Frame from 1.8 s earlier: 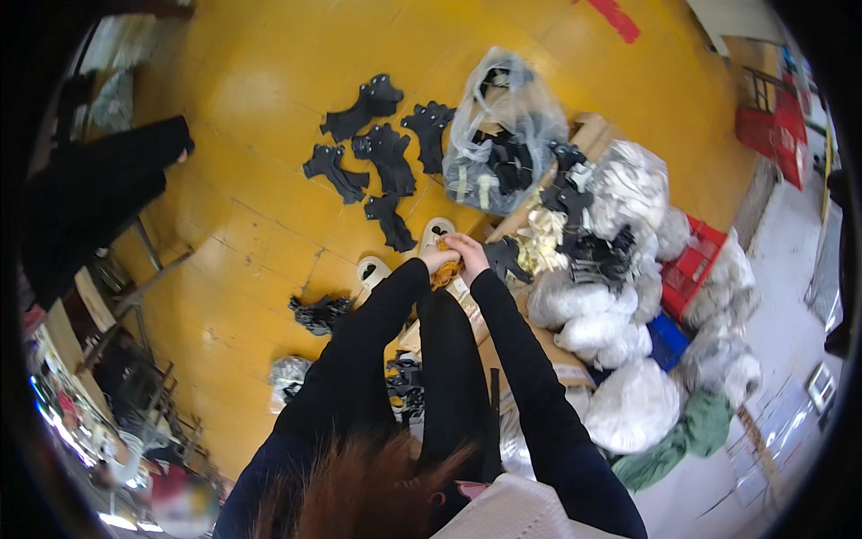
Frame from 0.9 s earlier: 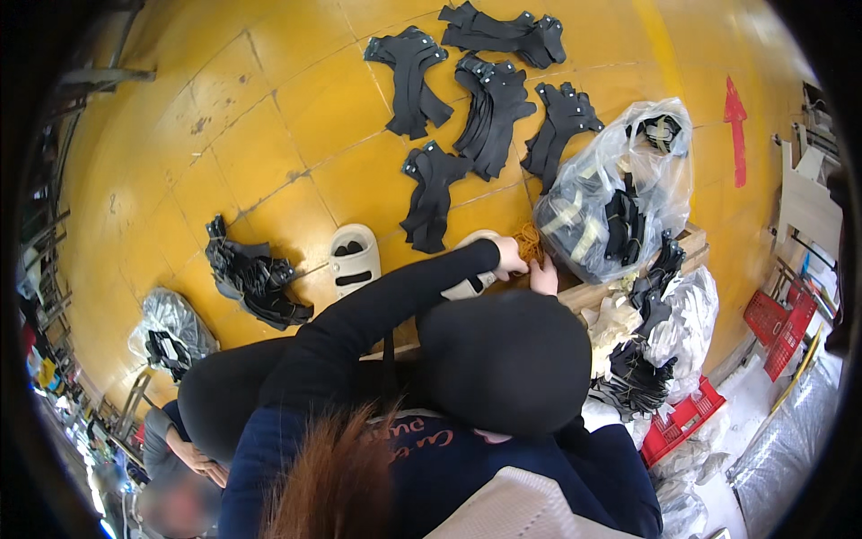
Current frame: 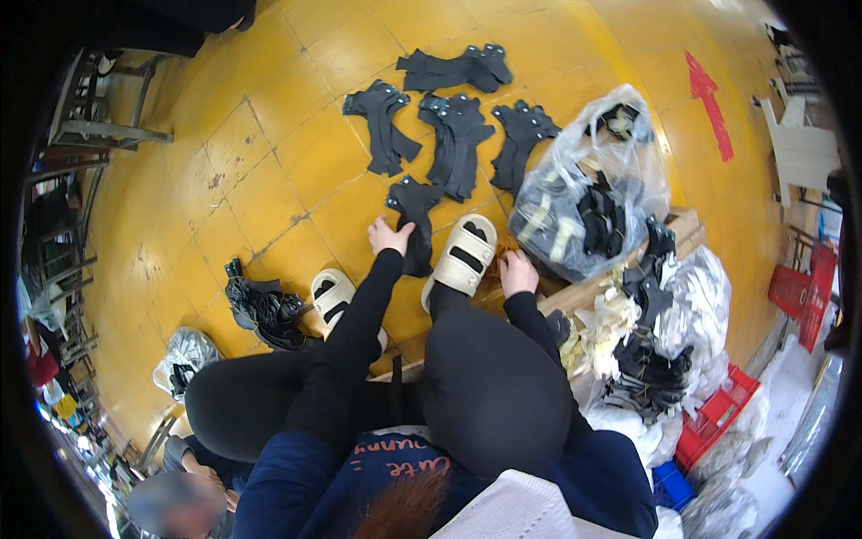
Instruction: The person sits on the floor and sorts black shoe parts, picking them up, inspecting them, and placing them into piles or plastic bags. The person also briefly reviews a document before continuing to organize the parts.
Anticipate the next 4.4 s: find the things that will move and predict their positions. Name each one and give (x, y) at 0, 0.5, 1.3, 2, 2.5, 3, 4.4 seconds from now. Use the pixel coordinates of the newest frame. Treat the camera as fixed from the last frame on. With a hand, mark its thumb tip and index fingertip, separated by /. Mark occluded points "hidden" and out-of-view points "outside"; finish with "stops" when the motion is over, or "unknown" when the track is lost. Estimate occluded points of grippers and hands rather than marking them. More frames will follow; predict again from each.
small stack of black shoe parts: (415, 220) (415, 211) (419, 218) (408, 223) (397, 193) (380, 171) (366, 219)
single orange rubber band: hidden hidden (422, 239) (426, 199) (430, 166) (468, 148) (379, 215)
left hand: (411, 226)/(382, 217) (431, 231)/(400, 218) (431, 244)/(417, 233) (415, 241)/(416, 235) (425, 241)/(426, 206) (409, 198)/(415, 189) (366, 242)/(367, 240)
right hand: (503, 262)/(508, 257) (470, 300)/(469, 298) (445, 251)/(434, 241) (447, 234)/(447, 211) (410, 212)/(430, 163) (459, 175)/(466, 146) (434, 221)/(439, 217)

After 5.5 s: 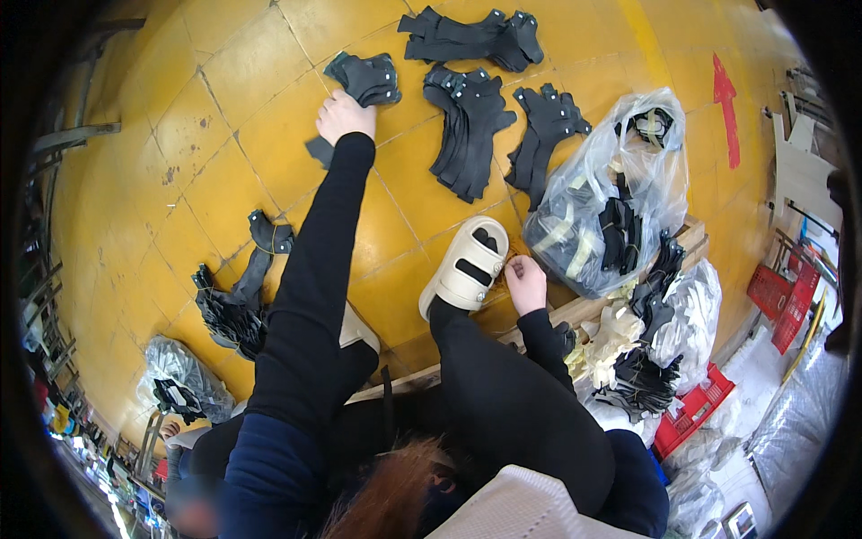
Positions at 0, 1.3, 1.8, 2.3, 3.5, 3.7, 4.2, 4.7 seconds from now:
stack of black shoe parts: (352, 100) (428, 200) (443, 217) (427, 210) (270, 248) stops
stack of black shoe parts: (469, 127) (469, 127) (469, 127) (469, 127) (468, 113) (467, 117) (431, 157) (411, 190)
single orange rubber band: hidden (469, 219) (435, 259) (441, 231) (281, 243) stops
single orange rubber band: hidden hidden hidden hidden hidden hidden (529, 278) (519, 259)
left hand: (364, 109)/(338, 103) (415, 209)/(418, 190) (451, 251)/(450, 218) (410, 222)/(398, 238) (495, 128)/(435, 110) (477, 133)/(442, 119) (442, 161)/(429, 147) (414, 194)/(406, 181)
right hand: (510, 267)/(513, 265) (446, 229)/(471, 176) (418, 291)/(416, 220) (470, 191)/(474, 159) (502, 273)/(506, 272) (505, 276)/(508, 273) (534, 275)/(534, 278) (526, 259)/(519, 263)

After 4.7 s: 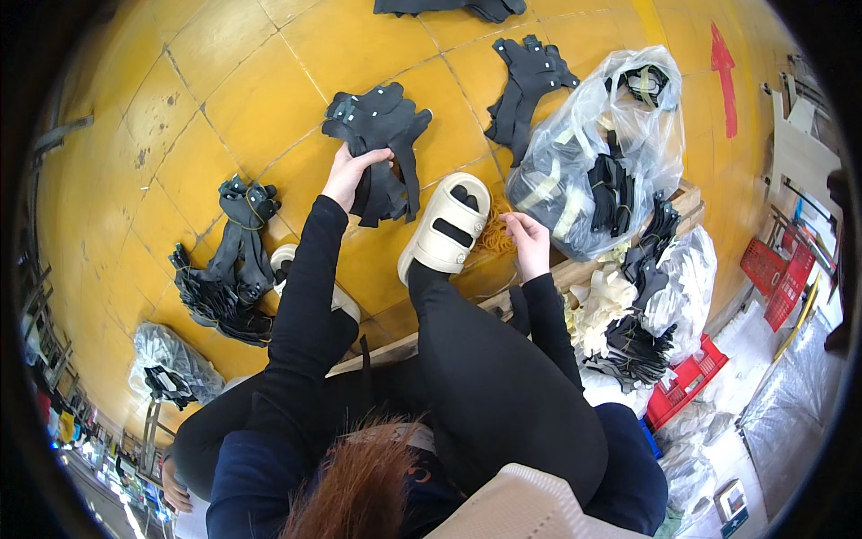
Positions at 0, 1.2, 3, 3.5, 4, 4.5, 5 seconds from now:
stack of black shoe parts: (379, 146) (398, 131) (419, 156) (289, 190) (227, 203) stops
thick stack of black shoe parts: (451, 7) (451, 7) (451, 7) (451, 7) (451, 7) outside (459, 17)
single orange rubber band: (502, 218) hidden (438, 152) (305, 184) (253, 194) stops
left hand: (387, 152)/(379, 140) (328, 134)/(337, 122) (382, 175)/(381, 165) (271, 207)/(261, 210) (250, 143)/(246, 124) (459, 9)/outside (450, 39)/(442, 12)
right hand: (510, 218)/(502, 222) (406, 158)/(396, 159) (431, 147)/(430, 108) (492, 221)/(495, 222) (500, 233)/(501, 225) (503, 266)/(503, 265) (505, 256)/(489, 263)

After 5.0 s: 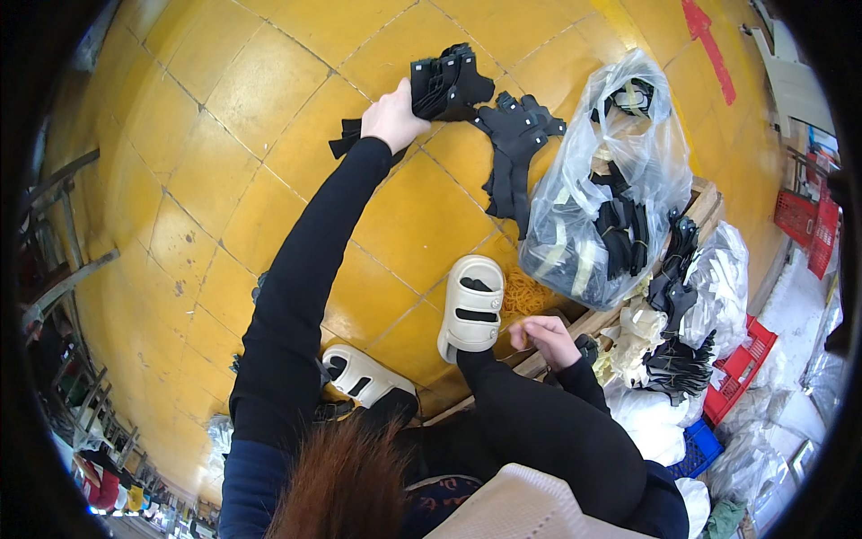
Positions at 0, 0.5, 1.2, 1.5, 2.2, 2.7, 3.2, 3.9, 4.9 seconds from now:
thick stack of black shoe parts: (426, 98) (369, 203) outside hidden outside outside outside outside hidden
left hand: (425, 124)/(409, 95) (404, 242)/(405, 177) outside unknown
right hand: (528, 327)/(515, 335) (538, 301)/(537, 296) (575, 412)/(657, 349) unknown

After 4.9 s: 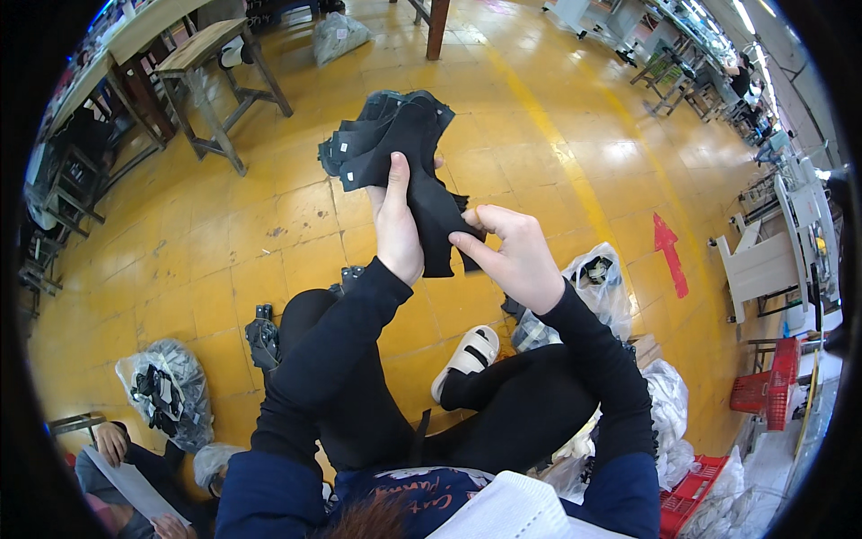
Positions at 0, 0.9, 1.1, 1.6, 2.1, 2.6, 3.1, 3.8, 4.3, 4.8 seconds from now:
thick stack of black shoe parts: (408, 168) (401, 169) (408, 168) (481, 266) (450, 300) (430, 229) (463, 228) (442, 205) (472, 210) (504, 218)
left hand: (387, 154)/(415, 148) (415, 162)/(422, 148) (425, 171)/(430, 158) (474, 301)/(509, 262) (492, 316)/(510, 293) (480, 185)/(503, 171) (508, 208)/(521, 179) (508, 193)/(505, 178) (502, 225)/(500, 195) (519, 247)/(522, 218)
right hand: (458, 241)/(466, 223) (442, 241)/(449, 241) (444, 232)/(455, 236) (468, 300)/(561, 155) (472, 297)/(529, 204) (562, 187)/(599, 132) (548, 200)/(545, 179) (549, 191)/(559, 132) (591, 144)/(586, 134) (610, 154)/(597, 150)

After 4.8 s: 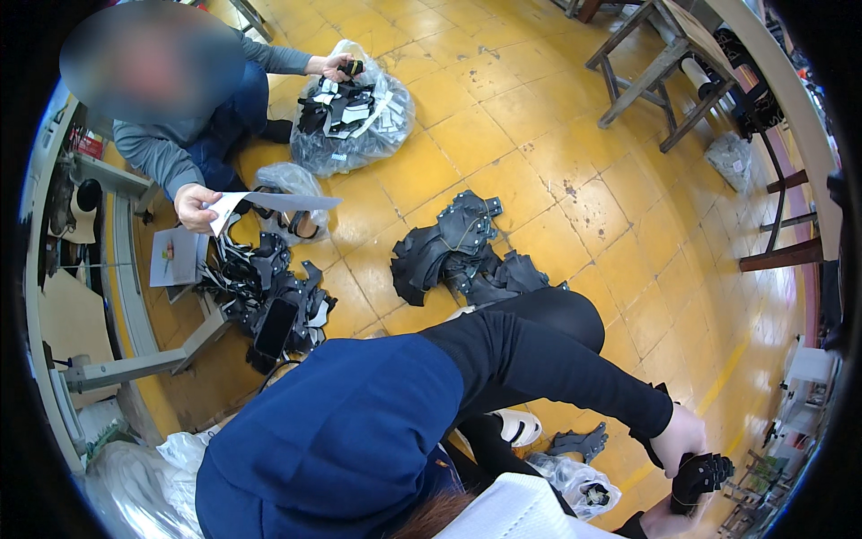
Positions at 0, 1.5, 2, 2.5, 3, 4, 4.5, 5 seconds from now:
thick stack of black shoe parts: (687, 465) (460, 255) (455, 245) stops
left hand: (663, 477)/(679, 466) (487, 279)/(482, 254) (593, 337)/(595, 338) (599, 404)/(615, 368) (580, 378)/(593, 348) (327, 231)/(303, 218) (295, 217)/(296, 228) (295, 217)/(296, 229)
right hand: (716, 497)/(716, 482) (715, 454)/(706, 462) (682, 418)/(676, 403) (634, 415)/(631, 396) (616, 430)/(620, 414) (598, 461)/(575, 481) (597, 448)/(579, 464) (592, 449)/(575, 465)

